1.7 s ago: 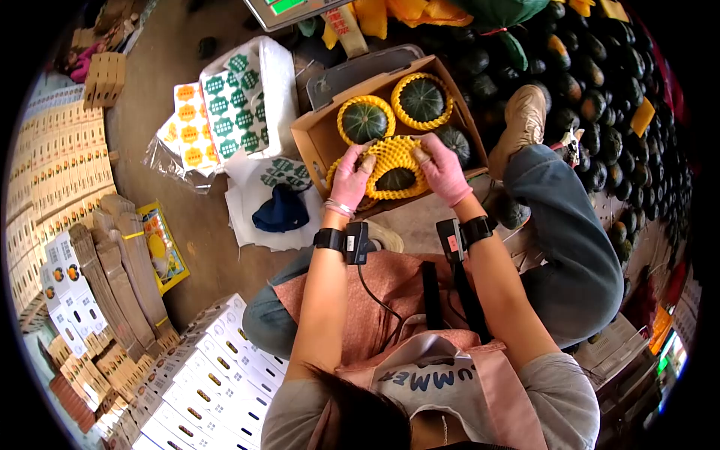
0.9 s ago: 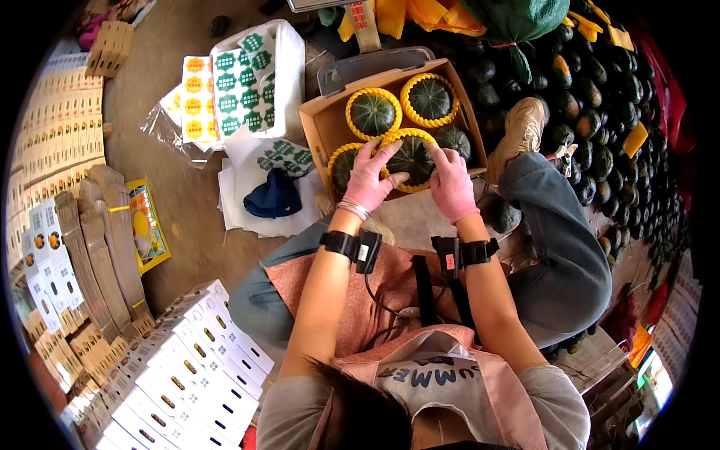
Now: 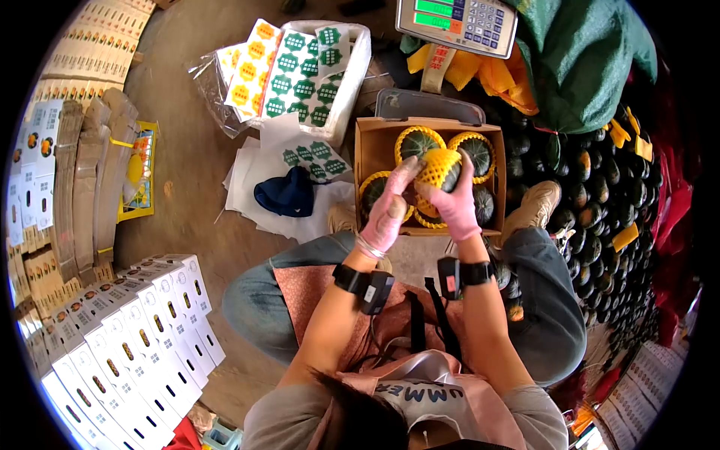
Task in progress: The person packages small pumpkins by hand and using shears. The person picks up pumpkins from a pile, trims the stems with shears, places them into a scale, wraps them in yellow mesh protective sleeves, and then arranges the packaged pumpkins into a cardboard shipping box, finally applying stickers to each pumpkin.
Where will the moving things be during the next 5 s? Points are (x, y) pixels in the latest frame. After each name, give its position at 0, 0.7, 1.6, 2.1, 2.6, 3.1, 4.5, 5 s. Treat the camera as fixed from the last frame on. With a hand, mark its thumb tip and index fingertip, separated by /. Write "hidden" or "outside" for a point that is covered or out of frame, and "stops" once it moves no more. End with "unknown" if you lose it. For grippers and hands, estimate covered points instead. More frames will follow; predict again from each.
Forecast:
small green pumpkin: (440, 170) (384, 147) stops
yellow mesh sleeve: (434, 168) (375, 143) (365, 142) stops
small green pumpkin: (481, 205) (481, 205) (481, 205) (481, 205) (462, 203) (440, 201) hidden hidden
yellow mesh sleeve: hidden hidden hidden (540, 113) (566, 263) (562, 289) (513, 302) (525, 300)
left hand: (399, 196)/(412, 155) (354, 168)/(348, 159) (370, 168)/(351, 145) (473, 179)/(472, 157) (469, 229)/(481, 200) (450, 194)/(457, 178) (525, 296)/(531, 272) (532, 300)/(536, 276)
right hand: (421, 185)/(457, 151) (370, 170)/(384, 129) (479, 89)/(500, 82) (538, 121)/(545, 126) (557, 274)/(565, 271) (549, 291)/(555, 286) (522, 311)/(525, 299) (528, 311)/(544, 282)

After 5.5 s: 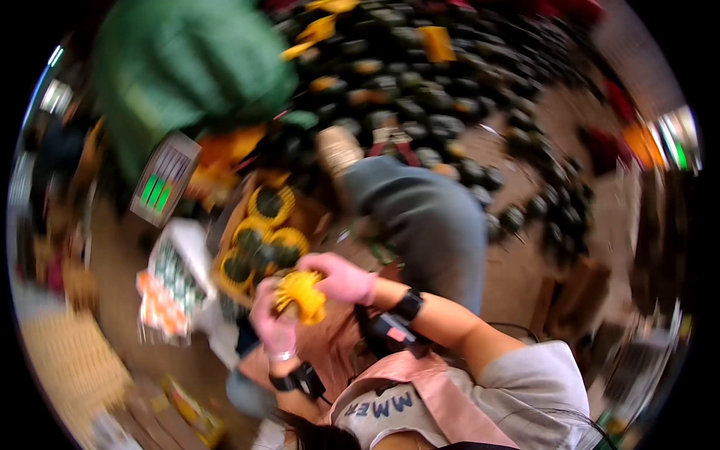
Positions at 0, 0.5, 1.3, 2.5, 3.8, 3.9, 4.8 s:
small green pumpkin: (266, 256) (266, 256) (282, 252) (272, 254) (293, 224) stops
yellow mesh sleeve: (300, 295) (278, 315) (261, 240) (259, 244) (285, 239) stops
left hand: (297, 301)/(285, 286) (257, 315)/(266, 302) (252, 251)/(255, 253) (296, 266)/(257, 241) (300, 249)/(275, 234) (299, 251)/(273, 236) (290, 244)/(267, 232)
right hand: (310, 287)/(299, 275) (289, 288)/(286, 296) (274, 223)/(276, 220) (289, 249)/(271, 229) (308, 234)/(278, 223) (305, 237)/(278, 226) (307, 239)/(278, 214)

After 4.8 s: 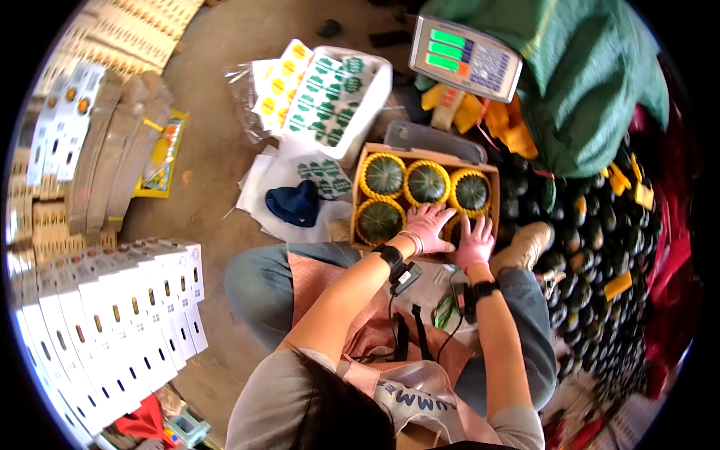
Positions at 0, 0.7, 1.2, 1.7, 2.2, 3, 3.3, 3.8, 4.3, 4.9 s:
white sheet of green stickers: (317, 170) (324, 174) (397, 211) (400, 253) (392, 283) (393, 301) (399, 300) (392, 295) (391, 285) (396, 292)
green sticker: hidden hidden hidden (443, 291) (443, 292) (427, 234) stops
green sticker: hidden hidden hidden (403, 281) (404, 283) (398, 290) (405, 288) (392, 281) (392, 260) (375, 223)
green sticker: hidden hidden hidden (361, 265) (365, 270) (371, 276) (377, 274) (365, 270) (354, 260) (370, 267)
green sticker: hidden hidden hidden (428, 321) (431, 317) (411, 330) (418, 328) (407, 318) (406, 297) (410, 309)
green sticker: hidden hidden hidden (389, 312) (396, 308) (385, 319) (390, 317) (379, 309) (376, 293) (386, 304)
left hand: (446, 240)/(446, 205) (309, 147)/(310, 138) (390, 200)/(393, 197) (356, 239)/(337, 186) (362, 256)/(364, 228) (370, 270)/(362, 268) (375, 267)/(368, 265) (361, 265)/(361, 262) (353, 255)/(353, 260) (365, 262)/(357, 269)
right hand: (451, 249)/(466, 210) (458, 244)/(476, 224) (395, 233)/(430, 181) (455, 282)/(455, 268) (448, 295)/(457, 282) (434, 230)/(446, 218) (424, 228)/(444, 215) (425, 214)/(437, 211) (393, 265)/(391, 259) (378, 215)/(383, 198)

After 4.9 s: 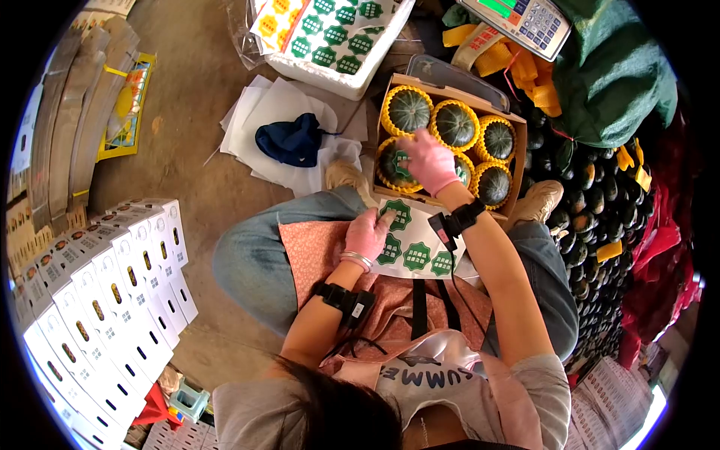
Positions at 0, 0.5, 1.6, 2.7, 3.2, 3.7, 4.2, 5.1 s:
white sheet of green stickers: (416, 241) (423, 245) (423, 246) (447, 227) (454, 245) (441, 233) (445, 226) (440, 220)
green sticker: (395, 215) (403, 218) (495, 190) stops
green sticker: (443, 262) (448, 267) (444, 261) (485, 250) (501, 223) (499, 140) stops
green sticker: (416, 256) (423, 257) (422, 257) (451, 240) (456, 228) (444, 217) (447, 210) (458, 125)
green sticker: (388, 250) (390, 246) (387, 251) (411, 225) (411, 213) (404, 209) (408, 204) (404, 210)
left hand: (392, 210)/(380, 217) (393, 197)/(394, 215) (392, 207)/(394, 210) (409, 213)/(413, 208) (411, 201)/(407, 209) (409, 200)/(405, 202) (414, 195)/(407, 198) (405, 198)/(400, 201)
right hand: (405, 156)/(411, 137) (420, 218)/(416, 203) (503, 170)/(508, 172) (488, 259)/(496, 245) (503, 236)/(503, 229) (498, 135)/(516, 127) (506, 126)/(511, 125) (455, 117)/(475, 107)

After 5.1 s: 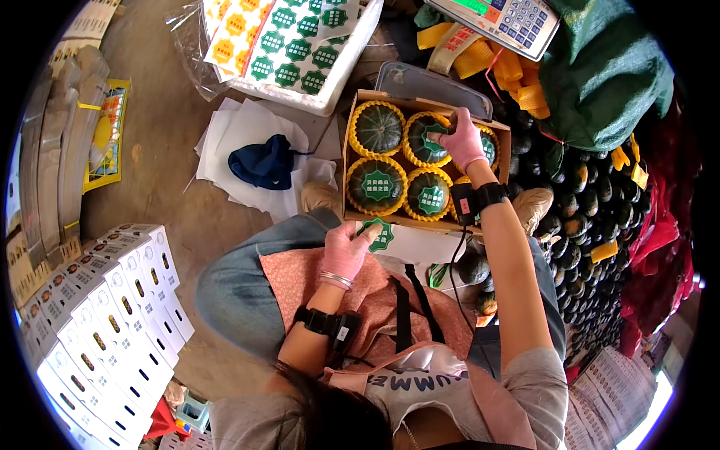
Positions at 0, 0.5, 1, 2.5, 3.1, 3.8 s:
white sheet of green stickers: (414, 245) (402, 256) (298, 173) hidden hidden hidden
green sticker: (378, 235) (377, 231) (384, 132) (379, 127) stops
left hand: (376, 226)/(372, 227) (375, 223)/(370, 229) (258, 216)/(257, 206) (413, 187)/(395, 153) (441, 248)/(442, 218) (453, 264)/(456, 235)
right hand: (429, 131)/(452, 117) (383, 237)/(380, 214) (382, 130)/(399, 102) (565, 422)/(572, 423) (384, 381)/(378, 380) (390, 386)/(388, 387)

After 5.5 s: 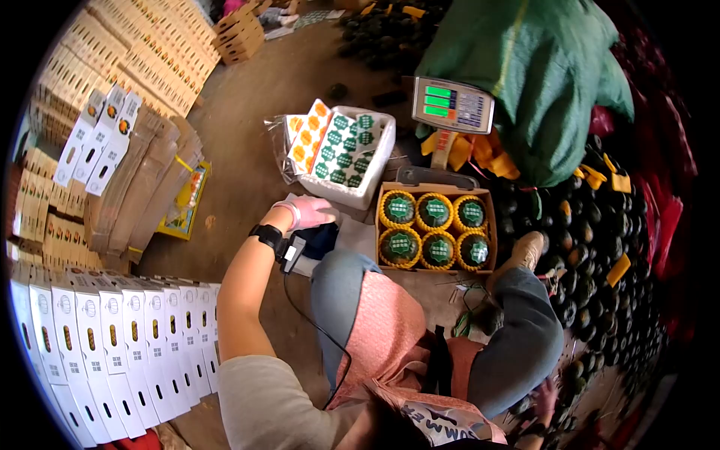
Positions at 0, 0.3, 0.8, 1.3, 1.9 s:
left hand: (332, 217)/(327, 204) (275, 244)/(270, 235) (202, 309)/(192, 293) (355, 259)/(360, 247) (413, 310)/(407, 286)
right hand: (539, 379)/(539, 372) (563, 304)/(562, 288) (535, 270)/(533, 250) (590, 370)/(572, 356) (563, 349)/(568, 335)

